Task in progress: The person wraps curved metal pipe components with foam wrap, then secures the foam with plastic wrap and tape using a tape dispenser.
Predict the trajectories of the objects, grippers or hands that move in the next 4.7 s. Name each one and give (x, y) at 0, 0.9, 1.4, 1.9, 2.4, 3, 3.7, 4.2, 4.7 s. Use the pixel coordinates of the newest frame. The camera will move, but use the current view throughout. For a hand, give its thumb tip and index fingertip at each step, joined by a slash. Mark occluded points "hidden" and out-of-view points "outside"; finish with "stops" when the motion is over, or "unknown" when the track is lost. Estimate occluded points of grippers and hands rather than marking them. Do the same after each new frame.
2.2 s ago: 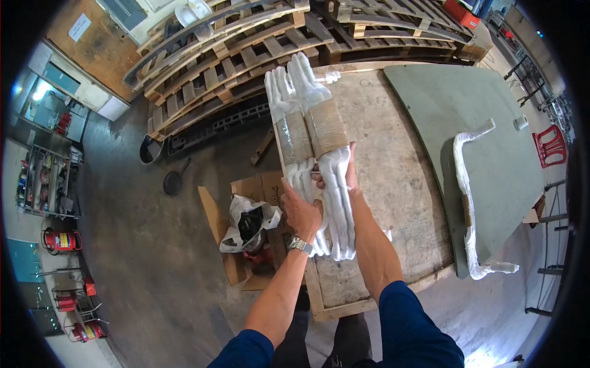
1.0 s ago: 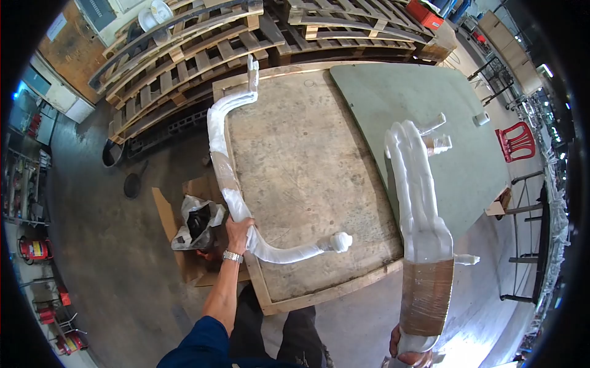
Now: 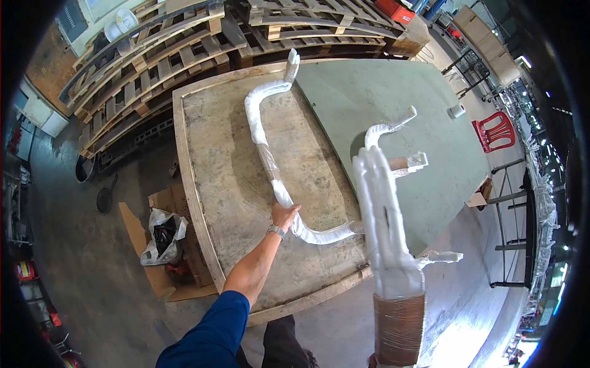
foam-wrapped curved pipe bundle with cardboard band: (398, 327) (251, 200) (265, 174) (246, 165) (256, 165) stops
foam-wrapped curved pipe bundle with cardboard band: (376, 134) (376, 134) (376, 134) (376, 134) (376, 134) (376, 134) (420, 202) (439, 213) (429, 213)
left hand: (300, 204)/(284, 201) (239, 163)/(238, 158) (258, 141)/(256, 139) (238, 138)/(240, 140) (253, 133)/(249, 128) (231, 169)/(243, 173) (391, 260)/(374, 254) (410, 229)/(400, 216) (419, 240)/(404, 228)
right hand: (370, 353)/(375, 318) (269, 240)/(275, 203) (272, 211)/(285, 178) (255, 204)/(267, 171) (260, 199)/(275, 169) (309, 255)/(320, 247) (402, 254)/(407, 242) (408, 266)/(413, 260) (441, 292)/(437, 293)

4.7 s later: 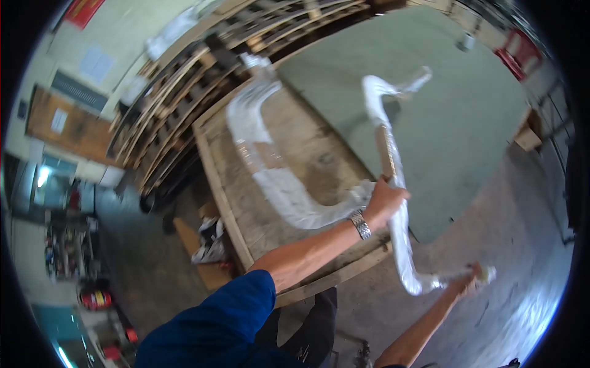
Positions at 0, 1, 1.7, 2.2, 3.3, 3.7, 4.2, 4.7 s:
foam-wrapped curved pipe bundle with cardboard band: (388, 152) (207, 194) (224, 184) (221, 183) (221, 185) stops
left hand: (407, 192)/(393, 182) (212, 209)/(218, 206) (227, 195)/(232, 195) (220, 192)/(229, 195) (224, 198)/(227, 198) (221, 277)/(224, 277) (217, 324)/(220, 321) (240, 317)/(242, 309)
right hand: (478, 263)/(475, 265) (281, 226)/(291, 229) (253, 226)/(268, 220) (261, 231)/(273, 229) (274, 227)/(290, 222) (291, 330)/(307, 321) (335, 342)/(347, 335) (359, 353)/(366, 346)

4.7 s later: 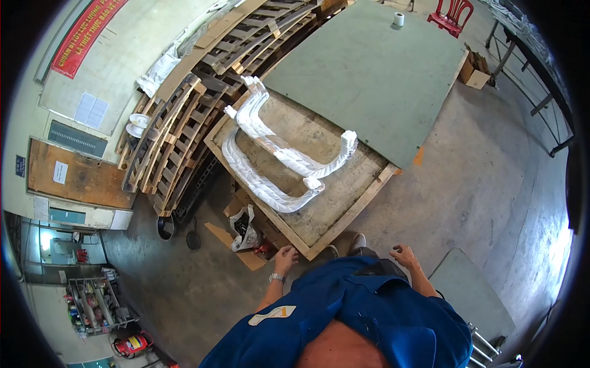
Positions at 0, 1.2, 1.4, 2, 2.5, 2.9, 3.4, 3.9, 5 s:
left hand: (295, 247)/(294, 245) (326, 228)/(323, 229) (343, 222)/(338, 223) (365, 187)/(360, 189) (362, 173)/(359, 178) (372, 175)/(370, 179) (429, 148)/(425, 151) (452, 156)/(444, 161) (487, 77)/(486, 79)
right hand: (391, 253)/(394, 249) (431, 226)/(433, 218) (442, 218)/(443, 211) (452, 212)/(453, 208) (459, 207)/(459, 206) (470, 200)/(468, 198) (498, 178)/(495, 177) (508, 176)/(505, 176) (521, 147)/(521, 146)

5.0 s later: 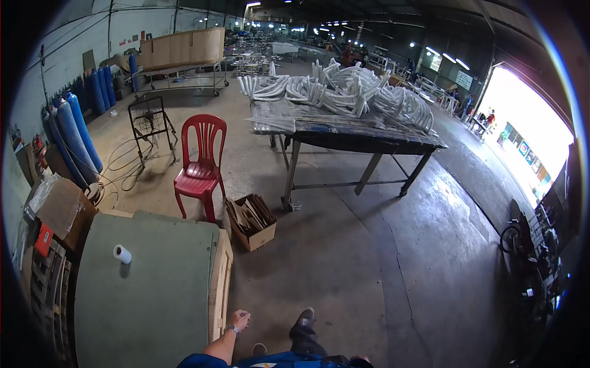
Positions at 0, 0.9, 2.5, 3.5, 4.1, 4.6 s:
red plastic chair: (200, 170) (200, 170) (200, 170) (194, 159) (154, 149) (200, 123)
left hand: (249, 313)/(249, 314) (269, 259)/(268, 264) (240, 225)/(241, 228) (171, 226)/(171, 228) (158, 190)/(160, 193) (183, 155)/(184, 158)
right hand: (350, 354)/(350, 347) (328, 207)/(326, 205) (268, 139)/(265, 136) (210, 130)/(212, 134) (173, 138)/(173, 141) (218, 101)/(220, 105)

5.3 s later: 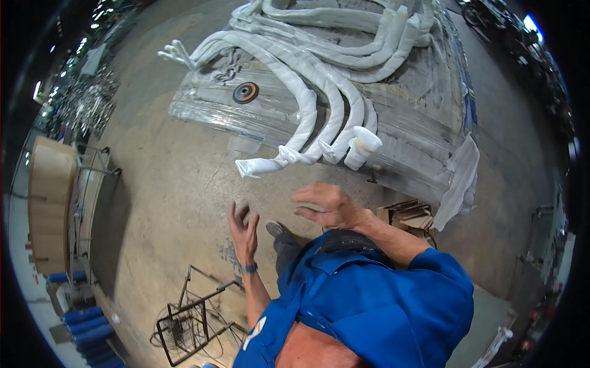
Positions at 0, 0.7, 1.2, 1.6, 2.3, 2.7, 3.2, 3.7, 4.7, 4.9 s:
bunch of long white foam-wrapped curved pipes: (281, 61) (281, 53) (284, 52) (279, 48) (270, 49) (263, 37) (270, 43) (293, 58) stops
left hand: (258, 216)/(237, 204) (278, 142)/(280, 127) (285, 146)/(296, 125) (249, 132)/(259, 100) (164, 59)/(169, 55) (157, 42)/(164, 38) (162, 35)/(167, 32) (169, 24)/(170, 27) (165, 30)/(165, 28) (167, 34)/(167, 30)
right hand: (300, 213)/(296, 201) (289, 172)/(300, 150) (286, 170)/(303, 149) (262, 150)/(305, 137) (288, 141)/(315, 149) (287, 144)/(313, 151) (296, 151)/(322, 162) (287, 99)/(288, 100) (302, 96)/(307, 102) (292, 115)/(308, 125)

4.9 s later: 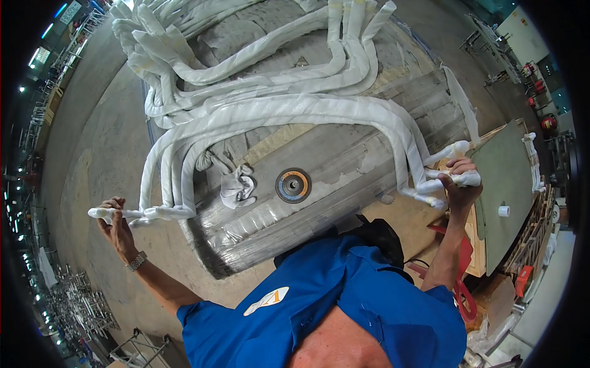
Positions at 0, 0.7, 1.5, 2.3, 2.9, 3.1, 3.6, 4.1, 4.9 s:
bunch of long white foam-wrapped curved pipes: (279, 110) (335, 111) (296, 107) (312, 108) (340, 74) (375, 53) (417, 41) (506, 48) hidden
left hand: (117, 209)/(110, 205) (134, 221)/(135, 201) (147, 209)/(137, 206) (147, 197)/(138, 203) (87, 186)/(79, 190) (65, 195)/(60, 200) unknown
right hand: (436, 175)/(455, 173) (435, 185)/(452, 186) (415, 185)/(425, 182) (427, 181)/(459, 179) (496, 153)/(522, 152) (507, 155)/(529, 156) (491, 139)/(505, 133) (522, 153)/(517, 141) (540, 133)/(530, 121)

